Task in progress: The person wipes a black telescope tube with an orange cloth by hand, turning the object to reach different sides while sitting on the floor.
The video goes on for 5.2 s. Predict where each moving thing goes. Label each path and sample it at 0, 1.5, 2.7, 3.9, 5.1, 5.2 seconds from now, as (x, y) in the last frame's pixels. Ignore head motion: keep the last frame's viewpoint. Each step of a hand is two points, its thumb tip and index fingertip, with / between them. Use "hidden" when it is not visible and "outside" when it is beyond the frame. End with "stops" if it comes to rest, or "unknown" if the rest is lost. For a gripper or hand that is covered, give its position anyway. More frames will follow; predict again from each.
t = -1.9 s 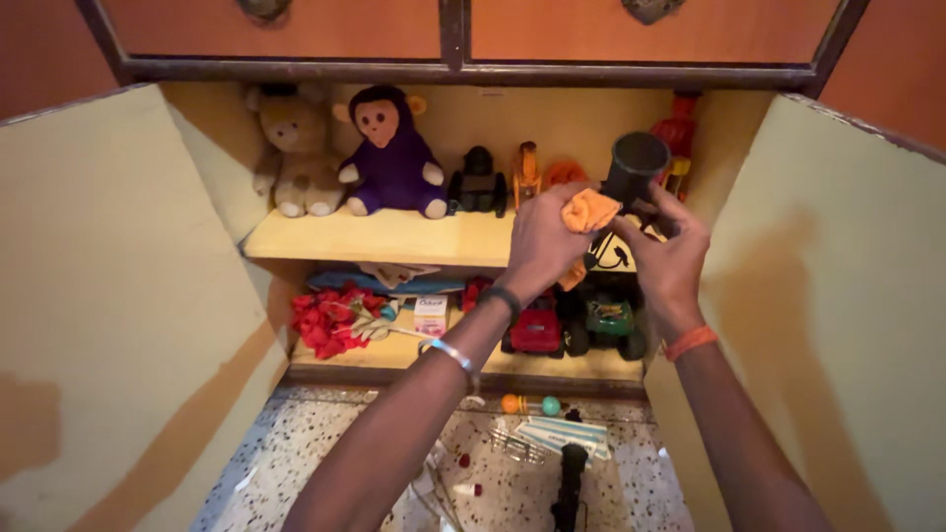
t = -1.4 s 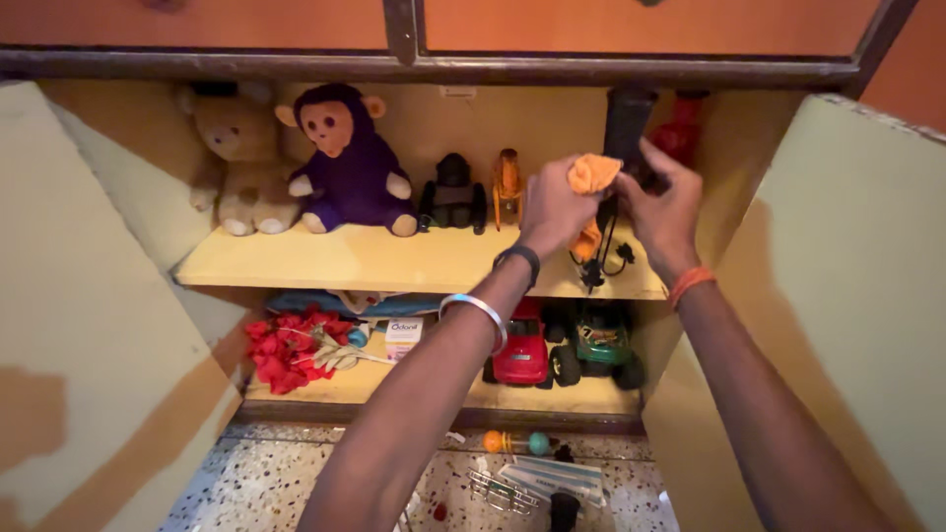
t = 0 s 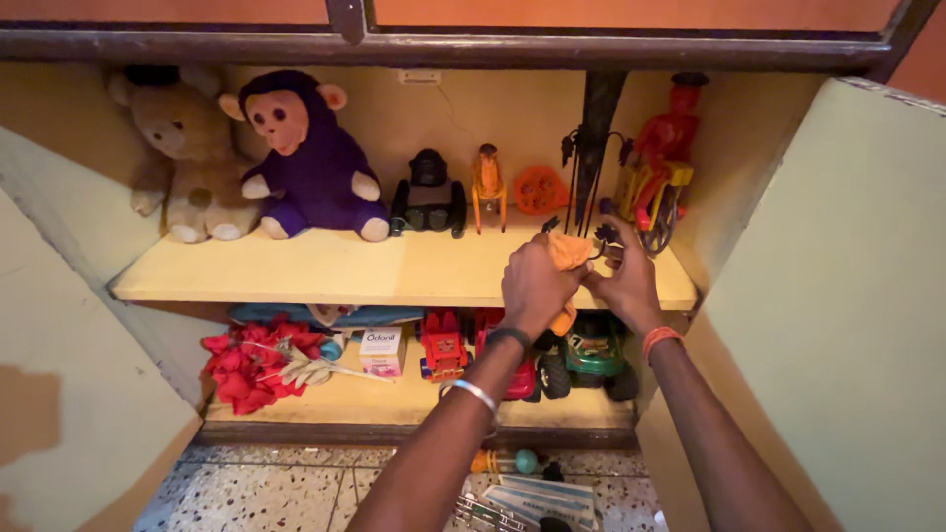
black tapered tube with wire stand: (590, 155) (590, 156) (608, 161) (614, 175) (567, 150) (577, 150)
orange cloth: (568, 259) (562, 253) (578, 254) (583, 270) (589, 252) (590, 250)
left hand: (590, 270)/(556, 249) (579, 256)/(550, 251) (581, 264)/(557, 255) (591, 293)/(567, 244) (589, 266)/(578, 236) (591, 269)/(579, 235)
right hand: (579, 269)/(603, 219) (581, 265)/(607, 226) (611, 260)/(622, 238) (588, 297)/(620, 243) (594, 282)/(597, 227) (593, 281)/(593, 225)

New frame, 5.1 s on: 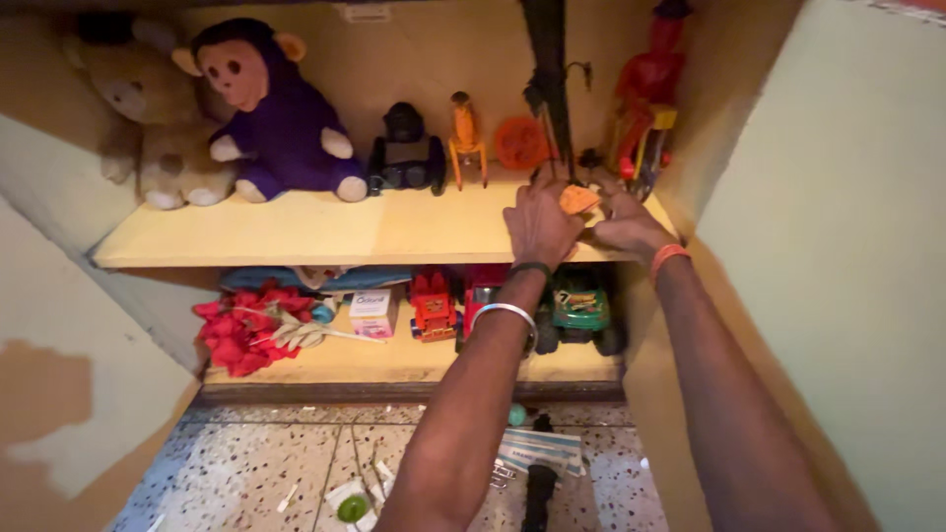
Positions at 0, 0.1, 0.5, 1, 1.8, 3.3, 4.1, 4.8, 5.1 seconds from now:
black tapered tube with wire stand: (551, 86) (556, 88) (584, 104) (594, 104) hidden hidden hidden hidden hidden
black tapered tube with wire stand: (538, 501) (538, 501) (538, 501) (538, 501) (538, 501) outside outside outside outside
orange cloth: (578, 201) (580, 199) (579, 200) (576, 201) (514, 310) outside outside outside outside
left hand: (578, 215)/(567, 184) (580, 218)/(568, 183) (575, 218)/(567, 188) (584, 216)/(558, 184) (530, 292)/(517, 281) outside outside outside outside
right hand: (584, 234)/(589, 175) (583, 232)/(585, 173) (571, 231)/(588, 182) (578, 231)/(567, 200) (569, 275)/(570, 239) outside/(409, 489) outside outside outside

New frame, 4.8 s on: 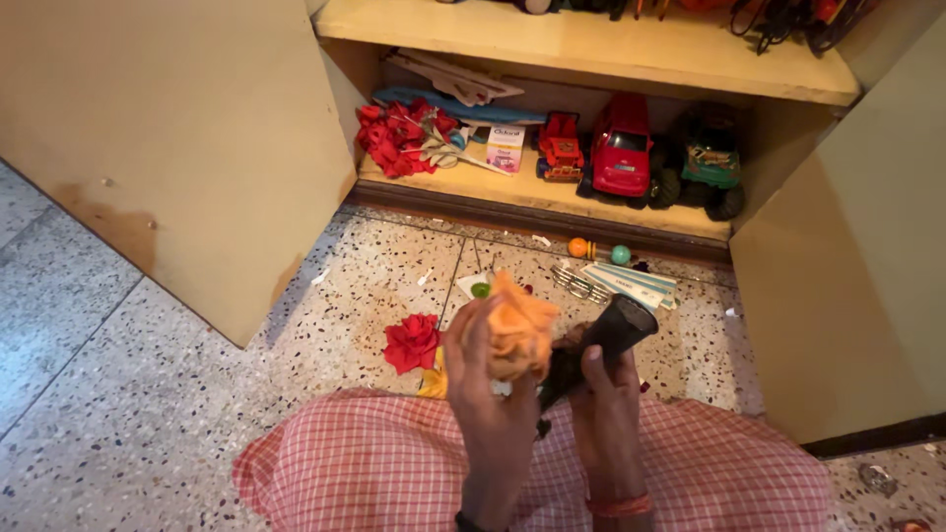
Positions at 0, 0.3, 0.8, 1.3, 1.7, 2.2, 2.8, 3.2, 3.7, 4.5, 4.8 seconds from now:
black tapered tube with wire stand: (579, 362) (589, 344) (585, 358) (576, 350) (579, 399) (593, 332) (595, 334) (607, 347) (599, 342) (599, 344) (624, 351)
orange cloth: (516, 328) (547, 347) (523, 341) (485, 348) (564, 351) (533, 382) (539, 390) (548, 381) (537, 390) (538, 384) (555, 389)
left hand: (527, 346)/(500, 299) (541, 351)/(534, 324) (536, 353)/(504, 316) (507, 359)/(462, 331) (566, 381)/(539, 345) (540, 372)/(539, 357) (533, 388)/(519, 357) (549, 397)/(537, 358) (534, 385)/(527, 367) (536, 376)/(526, 355) (582, 406)/(553, 352)
right hand: (594, 346)/(591, 325) (586, 354)/(600, 323) (604, 353)/(599, 320) (556, 374)/(584, 328) (533, 387)/(544, 353) (537, 378)/(550, 342) (533, 393)/(545, 350) (535, 382)/(550, 343) (533, 395)/(545, 342) (539, 389)/(541, 345) (554, 392)/(564, 342)

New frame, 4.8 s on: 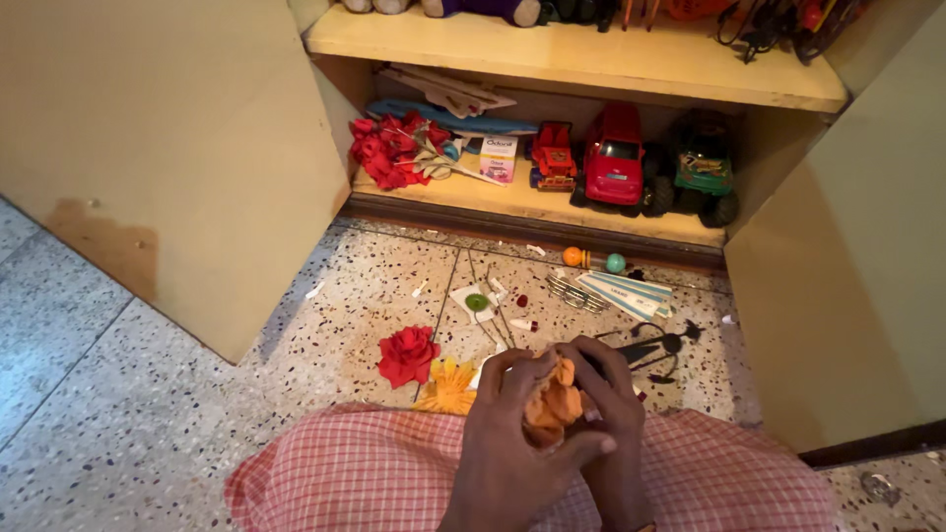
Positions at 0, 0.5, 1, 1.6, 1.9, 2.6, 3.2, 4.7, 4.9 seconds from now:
black tapered tube with wire stand: (621, 359) (609, 349) (602, 351) (592, 348) (601, 355) (588, 353) (578, 352) (593, 366) (601, 381)
orange cloth: (551, 398) (535, 402) (503, 410) (509, 396) (540, 390) (511, 403) (513, 394) (541, 393) (550, 408)
left hand: (579, 415)/(548, 360) (537, 400)/(536, 382) (526, 397)/(513, 370) (536, 388)/(510, 373) (554, 422)/(540, 370) (536, 400)/(523, 382) (543, 386)/(520, 373) (528, 429)/(546, 376) (549, 425)/(545, 389)
right hand: (552, 401)/(560, 350) (559, 399)/(550, 359) (549, 405)/(528, 367) (542, 396)/(529, 358) (562, 395)/(554, 345) (553, 404)/(532, 368) (549, 405)/(533, 361) (546, 402)/(534, 347) (532, 407)/(550, 370)

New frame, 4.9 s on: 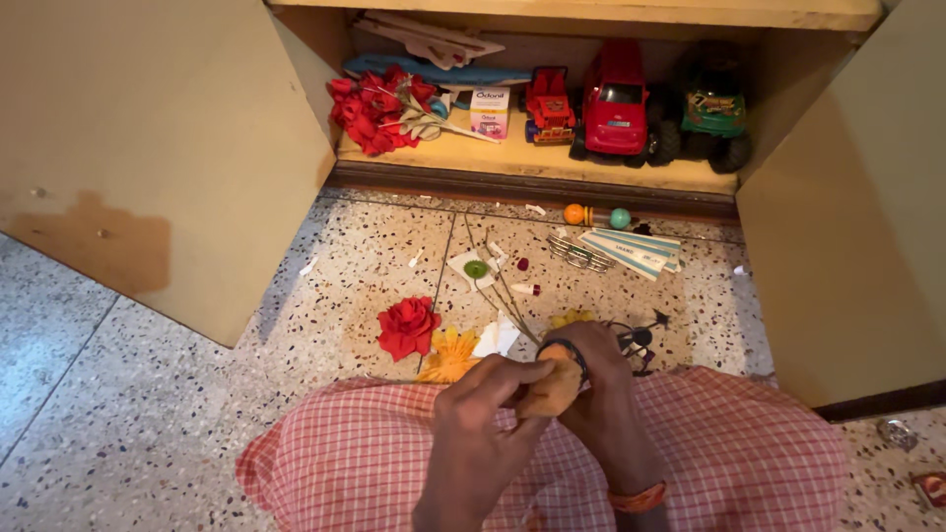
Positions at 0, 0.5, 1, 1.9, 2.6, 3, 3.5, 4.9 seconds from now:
black tapered tube with wire stand: (603, 352) (625, 348) (626, 334) (605, 332) (589, 353) (580, 321) (600, 286) (590, 284)
orange cloth: (548, 384) (551, 375) (565, 387) (526, 379) (548, 382) (529, 354) (477, 297) (550, 285)
left hand: (548, 402)/(543, 365) (545, 387)/(544, 367) (578, 414)/(568, 380) (543, 376)/(523, 368) (527, 438)/(539, 373) (504, 380)/(503, 353) (462, 320)/(463, 327) (589, 321)/(536, 250)
right hand: (530, 382)/(548, 343) (549, 370)/(549, 350) (540, 370)/(552, 340) (520, 379)/(529, 353) (553, 415)/(517, 382) (526, 365)/(512, 351) (555, 302)/(580, 286) (615, 273)/(581, 252)

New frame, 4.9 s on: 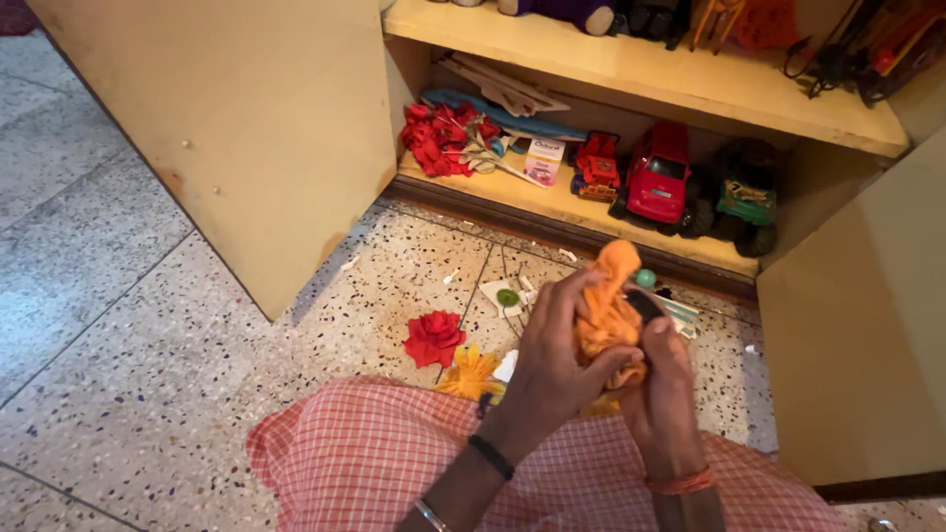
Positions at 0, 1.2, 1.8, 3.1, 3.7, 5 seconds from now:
black tapered tube with wire stand: (633, 322) (590, 368) (621, 344) (683, 360) (629, 356) (666, 378)
orange cloth: (608, 313) (572, 400) (554, 340) (643, 379) (552, 341) (638, 399)
left hand: (636, 351)/(601, 280) (615, 392)/(606, 338) (581, 321)/(535, 293) (630, 409)/(644, 361) (532, 335)/(521, 298) (618, 362)/(629, 344)
right hand: (660, 315)/(627, 292) (597, 369)/(582, 327) (619, 335)/(624, 304) (684, 345)/(714, 329) (622, 364)/(629, 324) (682, 384)/(669, 345)

